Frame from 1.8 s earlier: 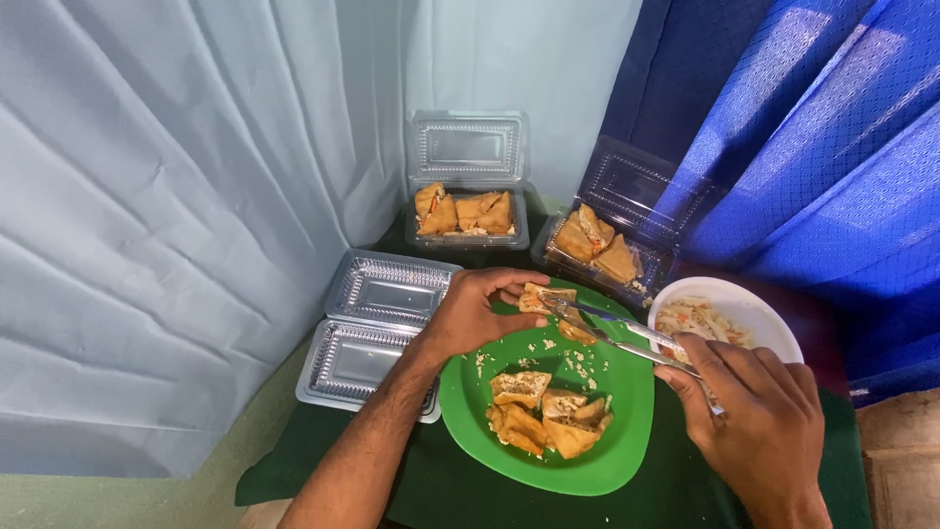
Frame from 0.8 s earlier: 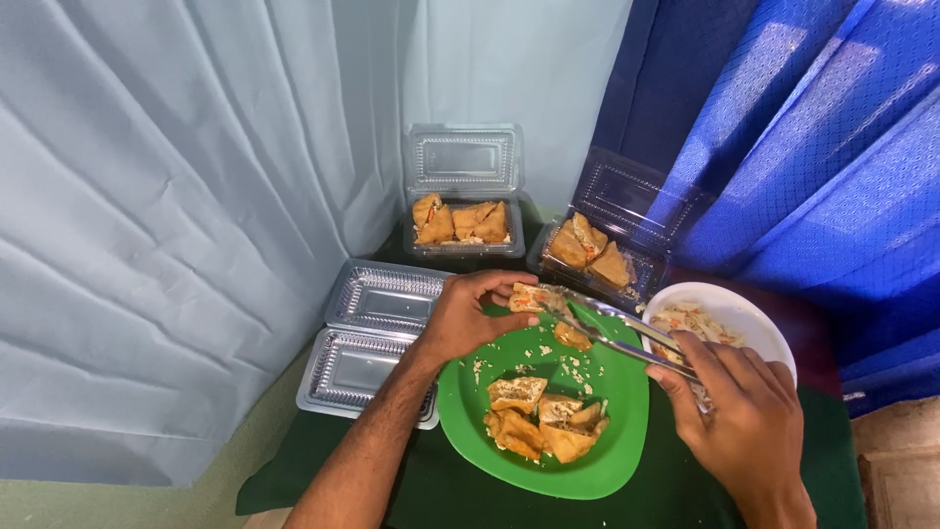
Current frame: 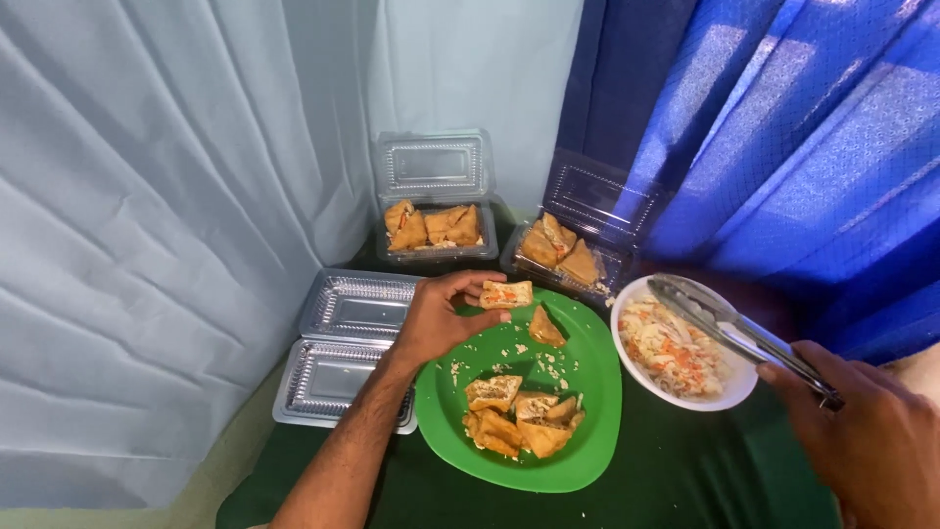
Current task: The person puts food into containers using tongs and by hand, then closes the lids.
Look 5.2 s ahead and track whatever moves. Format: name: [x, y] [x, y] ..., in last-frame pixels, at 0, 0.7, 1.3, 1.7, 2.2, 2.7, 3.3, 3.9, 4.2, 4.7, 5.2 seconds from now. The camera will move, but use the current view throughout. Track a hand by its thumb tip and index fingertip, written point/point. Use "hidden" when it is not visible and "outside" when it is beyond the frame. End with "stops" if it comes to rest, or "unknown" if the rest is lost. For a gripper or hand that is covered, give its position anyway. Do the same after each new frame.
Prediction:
metal tongs: [742, 338] [760, 387] [742, 350] [746, 325] [738, 346] [674, 326] [597, 318] [596, 317] [602, 317] stops
right hand: [773, 368]/[796, 346] [782, 410]/[803, 412] [764, 373]/[790, 357] [769, 349]/[804, 332] [762, 374]/[779, 354] [705, 362]/[717, 331] [633, 342]/[646, 318] [628, 345]/[643, 315] [631, 346]/[649, 310] [635, 352]/[650, 312] [640, 353]/[652, 313]

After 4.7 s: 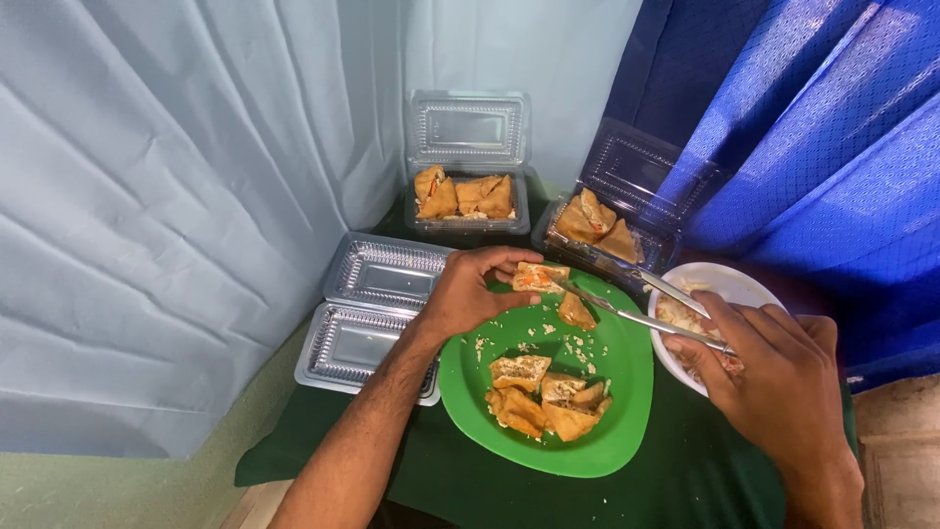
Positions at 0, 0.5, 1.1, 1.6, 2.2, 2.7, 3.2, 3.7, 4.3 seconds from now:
metal tongs: [646, 301] [649, 299] [642, 304] [631, 311] [631, 310] [634, 311] [628, 317] [631, 316] [636, 299]
right hand: [677, 343]/[699, 303] [682, 344]/[699, 304] [678, 339]/[698, 320] [662, 340]/[682, 321] [662, 341]/[683, 321] [667, 342]/[688, 323] [661, 345]/[680, 330] [665, 343]/[682, 326] [671, 340]/[694, 314]

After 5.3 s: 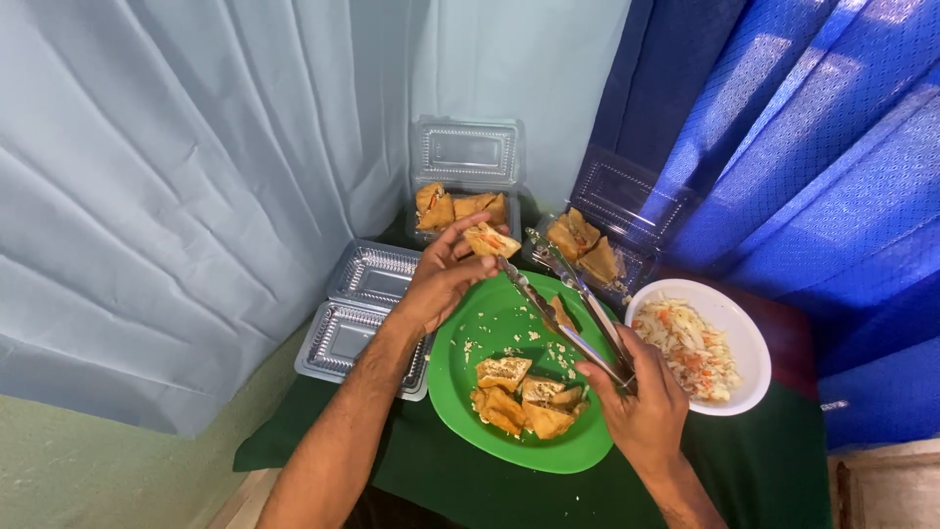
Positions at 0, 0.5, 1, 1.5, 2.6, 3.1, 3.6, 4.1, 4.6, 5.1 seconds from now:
stuffed fried tofu piece: [491, 241] [494, 259] [496, 261] [500, 263] [502, 269] [495, 262] [503, 269] stops
left hand: [493, 265]/[489, 215] [515, 293]/[508, 236] [515, 296]/[507, 225] [518, 295]/[513, 237] [518, 297]/[506, 254] [509, 285]/[504, 232] [516, 289]/[514, 243] stops
right hand: [582, 367]/[622, 332] [588, 365]/[627, 328] stops

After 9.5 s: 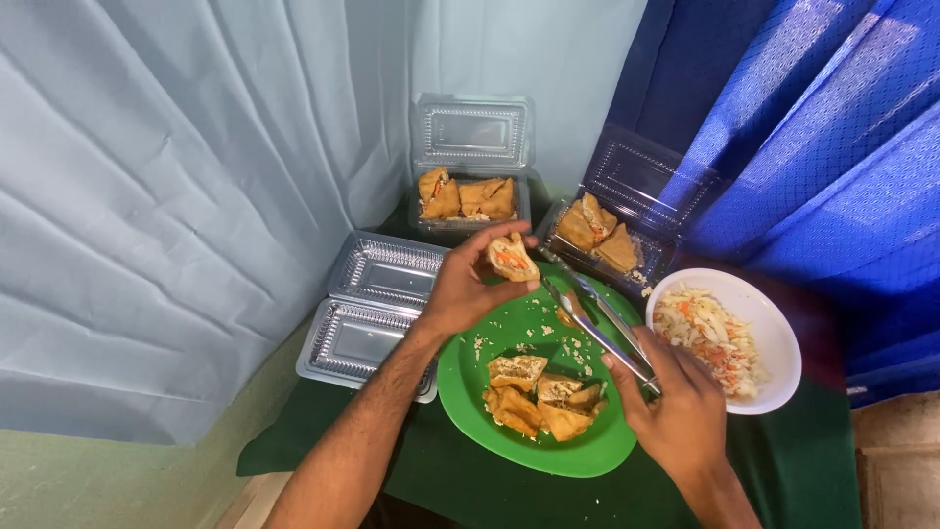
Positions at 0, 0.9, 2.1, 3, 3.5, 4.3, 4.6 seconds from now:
metal tongs: [599, 323] [567, 343] [588, 324] [657, 318] [619, 296] [755, 351] [749, 346]
stuffed fried tofu piece: [511, 259] [513, 259] [494, 238] [509, 252] stops
left hand: [535, 289]/[527, 227] [534, 285]/[527, 227] [521, 266]/[501, 208] [532, 284]/[519, 219] stops
right hand: [613, 361]/[635, 331] [595, 380]/[603, 344] [596, 379]/[628, 325] [666, 345]/[608, 322] [632, 338]/[619, 326] [761, 372]/[779, 388] [758, 369]/[768, 368]

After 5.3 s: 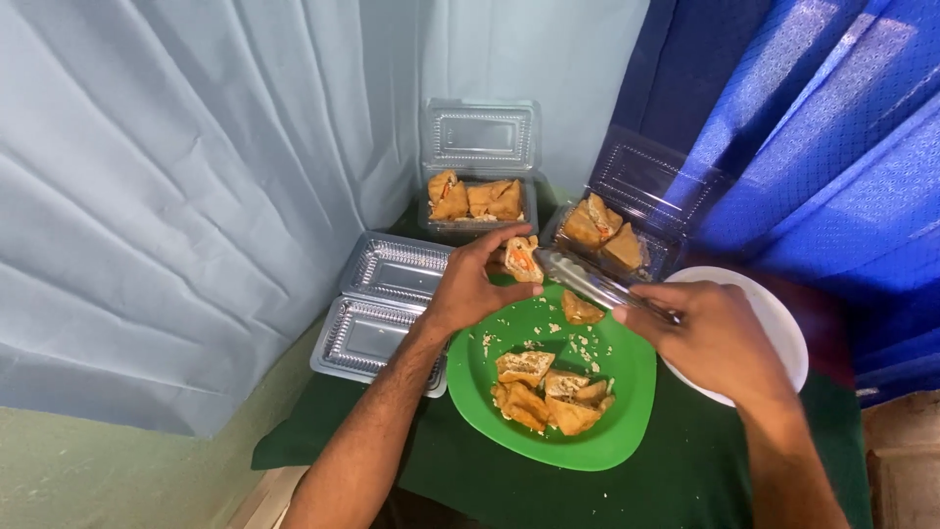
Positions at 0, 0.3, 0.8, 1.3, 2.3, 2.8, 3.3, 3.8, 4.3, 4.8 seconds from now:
metal tongs: [607, 288] [585, 276] [599, 289] [593, 291] [585, 291] stops
right hand: [617, 310]/[621, 299] [593, 301]/[600, 283] [614, 322]/[630, 283] [611, 320]/[621, 278] [603, 320]/[622, 293] [602, 321]/[621, 298] [602, 321]/[621, 300] [603, 321]/[617, 293] [600, 320]/[618, 296] [600, 320]/[615, 288]

